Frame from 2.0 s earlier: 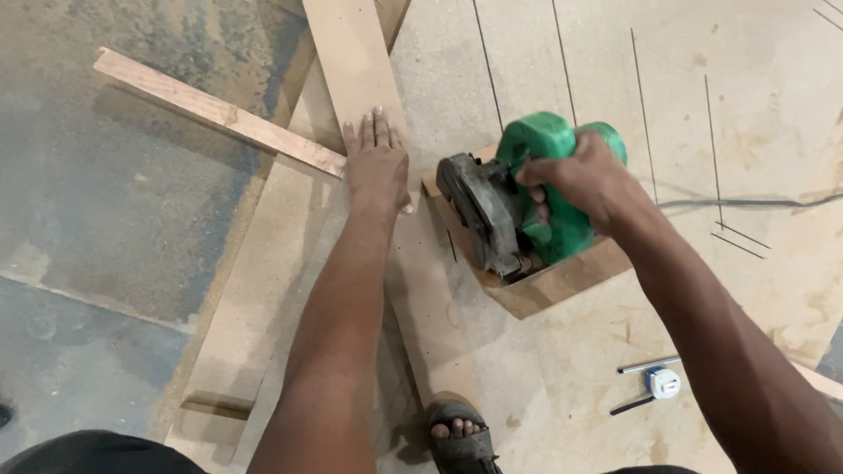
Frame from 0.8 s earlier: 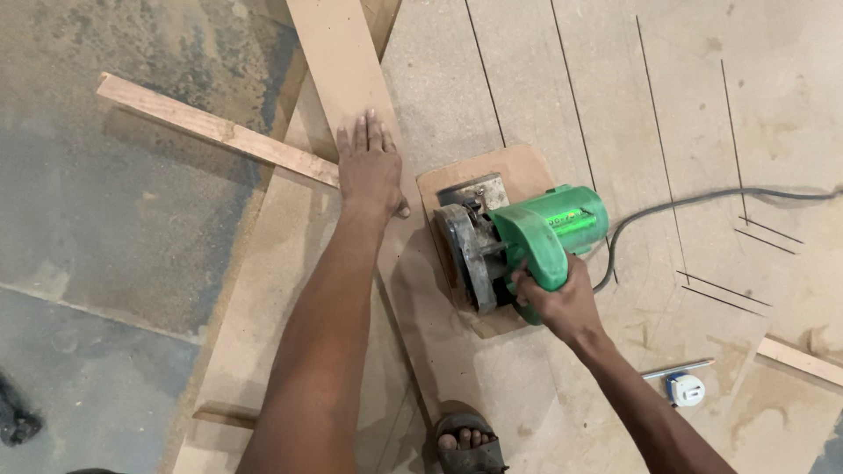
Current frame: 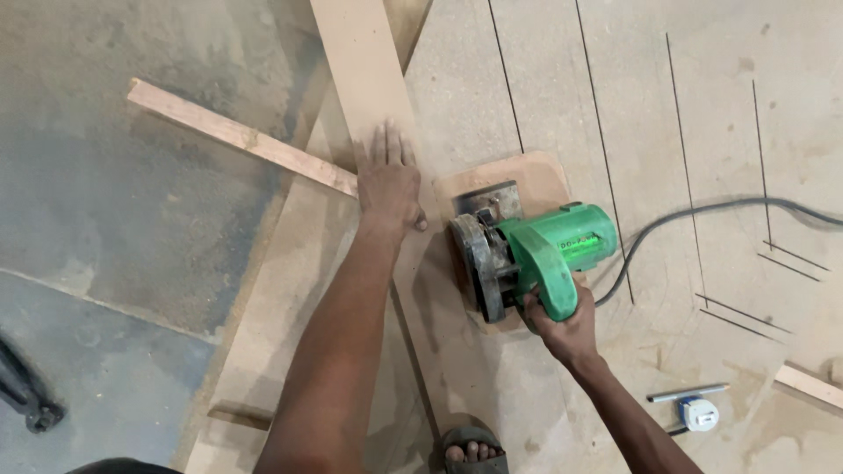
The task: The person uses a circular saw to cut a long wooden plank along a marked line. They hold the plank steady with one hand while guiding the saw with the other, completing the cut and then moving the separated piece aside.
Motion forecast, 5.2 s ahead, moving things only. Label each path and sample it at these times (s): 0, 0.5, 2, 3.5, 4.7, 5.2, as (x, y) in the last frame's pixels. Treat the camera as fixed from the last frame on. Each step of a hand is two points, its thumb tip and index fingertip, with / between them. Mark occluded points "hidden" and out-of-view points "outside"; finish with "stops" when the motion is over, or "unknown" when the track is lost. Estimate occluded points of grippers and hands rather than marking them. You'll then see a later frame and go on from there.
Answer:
green circular saw with wooden base plate: (520, 248) (520, 250) (478, 137) outside (492, 15) (499, 13)
left hand: (416, 226)/(401, 134) (426, 227)/(402, 113) (400, 186)/(385, 122) (409, 192)/(389, 104) (402, 170)/(384, 93) (411, 216)/(390, 106)
right hand: (528, 298)/(533, 302) (529, 299)/(534, 296) (485, 173)/(490, 172) outside outside outside

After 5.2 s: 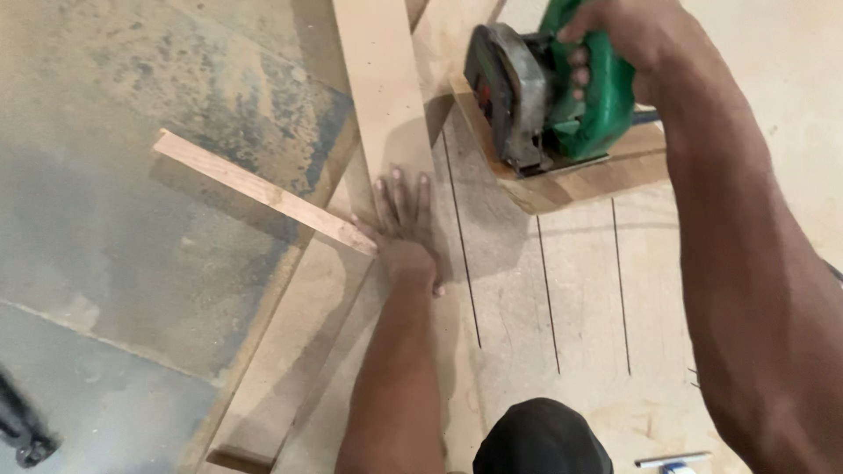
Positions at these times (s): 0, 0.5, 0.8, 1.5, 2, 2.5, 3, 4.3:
green circular saw with wooden base plate: (564, 105) (578, 131) (555, 145) (525, 180) (513, 195) (535, 255) (539, 273) (535, 300)
left hand: (436, 289)/(421, 175) (442, 290)/(429, 178) (441, 282)/(426, 176) (441, 292)/(423, 190) (443, 309)/(407, 196) (422, 272)/(414, 202) (420, 269)/(415, 209) (416, 274)/(415, 216)
right hand: (568, 35)/(572, 44) (581, 45)/(576, 70) (569, 96)/(573, 106) (534, 196)/(535, 189) (503, 223)/(525, 191) (537, 303)/(546, 290) (544, 329)/(555, 319) (546, 346)/(555, 348)

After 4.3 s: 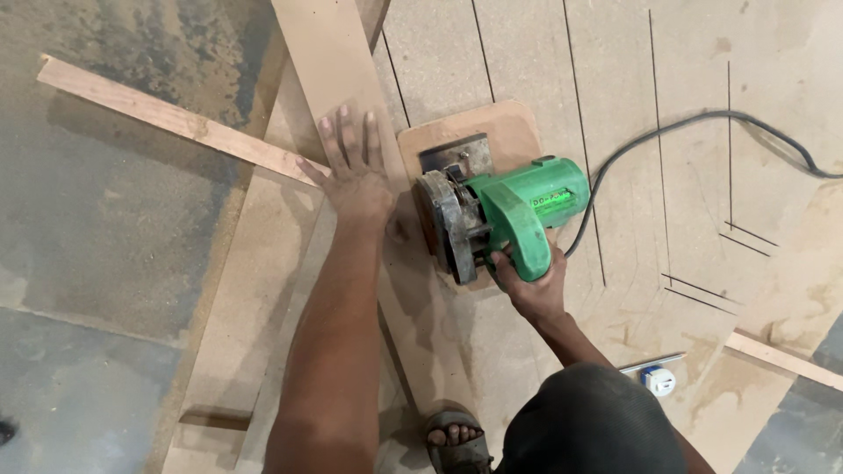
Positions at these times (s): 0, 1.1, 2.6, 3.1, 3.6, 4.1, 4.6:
green circular saw with wooden base plate: (490, 208) (491, 214) (491, 225) (491, 225) (489, 176) (480, 163) (481, 164)
left hand: (371, 181)/(366, 115) (394, 199)/(366, 113) (398, 228)/(363, 103) (397, 225)/(361, 99) (384, 164)/(371, 104) (383, 186)/(367, 108) (382, 179)/(368, 105)
right hand: (497, 255)/(506, 257) (498, 263)/(505, 271) (497, 276)/(503, 280) (498, 277)/(505, 281) (493, 229)/(503, 224) (487, 207)/(496, 207) (487, 209)/(497, 206)

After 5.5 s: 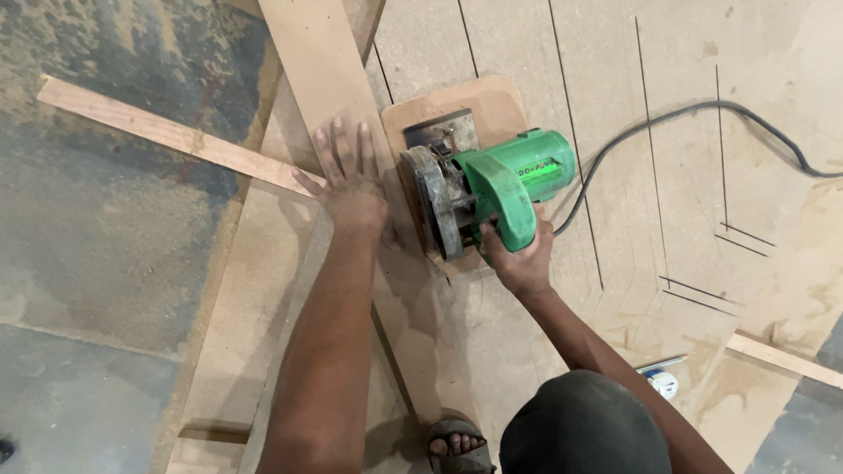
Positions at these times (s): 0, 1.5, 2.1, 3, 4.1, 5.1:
green circular saw with wooden base plate: (474, 180) (475, 173) (477, 169) (500, 236) (494, 237) (493, 239)
left hand: (373, 183)/(361, 121) (398, 251)/(380, 167) (387, 225)/(380, 165) (400, 217)/(386, 162) (393, 228)/(378, 166) (382, 219)/(374, 154)
right hand: (482, 226)/(493, 221) (488, 215)/(496, 211) (489, 211)/(498, 211) (511, 288)/(518, 280) (505, 291)/(514, 284) (504, 292)/(511, 287)

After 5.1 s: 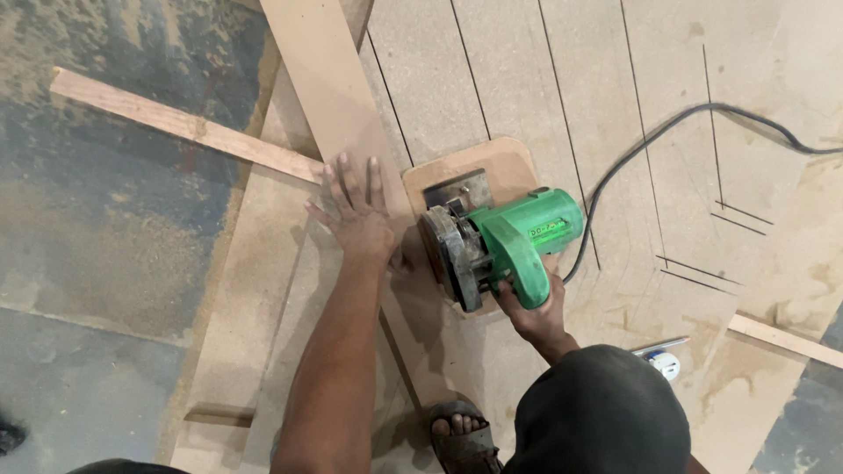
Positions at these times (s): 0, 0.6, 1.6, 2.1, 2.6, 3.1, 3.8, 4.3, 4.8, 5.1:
green circular saw with wooden base plate: (493, 232) (480, 183) (476, 176) (494, 169) (622, 153) (624, 208) stops
left hand: (381, 216)/(370, 153) (382, 226)/(373, 158) (396, 244)/(372, 158) (393, 223)/(375, 157) (402, 255)/(367, 149) (408, 250)/(363, 150) (389, 201)/(374, 128) (317, 133)/(310, 85) (284, 96)/(277, 85) (298, 107)/(288, 81)
right hand: (501, 282)/(508, 277) (490, 228)/(496, 226) (488, 219)/(495, 215) (506, 173)/(509, 172) (631, 194)/(623, 183) (525, 266)/(526, 256) (409, 210)/(383, 171) (414, 128)/(415, 78) (432, 123)/(434, 76) (437, 117)/(434, 56)

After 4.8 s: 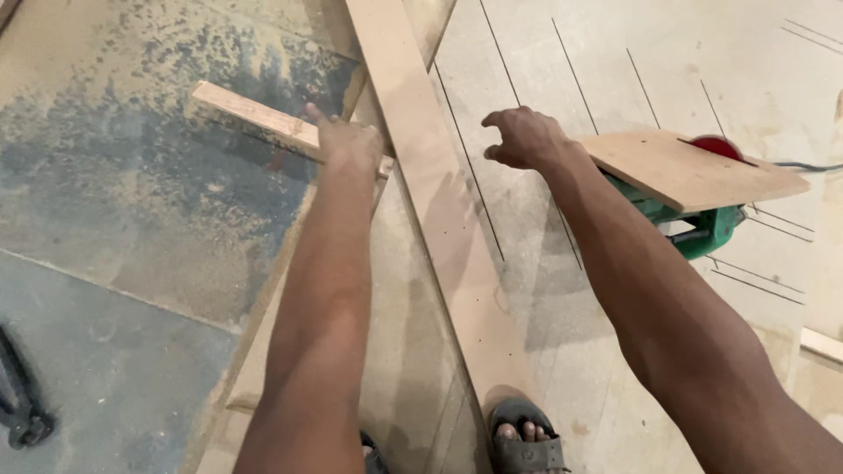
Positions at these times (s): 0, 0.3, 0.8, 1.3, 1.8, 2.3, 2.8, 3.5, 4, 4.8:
long flat wooden plank: (439, 187) (439, 187) (439, 187) (439, 187) (439, 187) (439, 187) (439, 187) (486, 153) (517, 95) (546, 103)
left hand: (368, 147)/(361, 146) (379, 150)/(372, 137) (393, 133)/(411, 77) (386, 119)/(386, 117) (370, 97)/(386, 51) (369, 89)/(389, 45) (370, 88)/(387, 45) (403, 108)/(407, 77) (360, 104)/(359, 99) (363, 100)/(364, 84)
right hand: (490, 151)/(486, 121) (492, 151)/(485, 108) (488, 160)/(491, 92) (487, 153)/(495, 146) (481, 142)/(474, 81) (470, 138)/(470, 78) (458, 149)/(474, 91) (469, 170)/(499, 132) (480, 90)/(495, 93) (515, 106)/(523, 115)

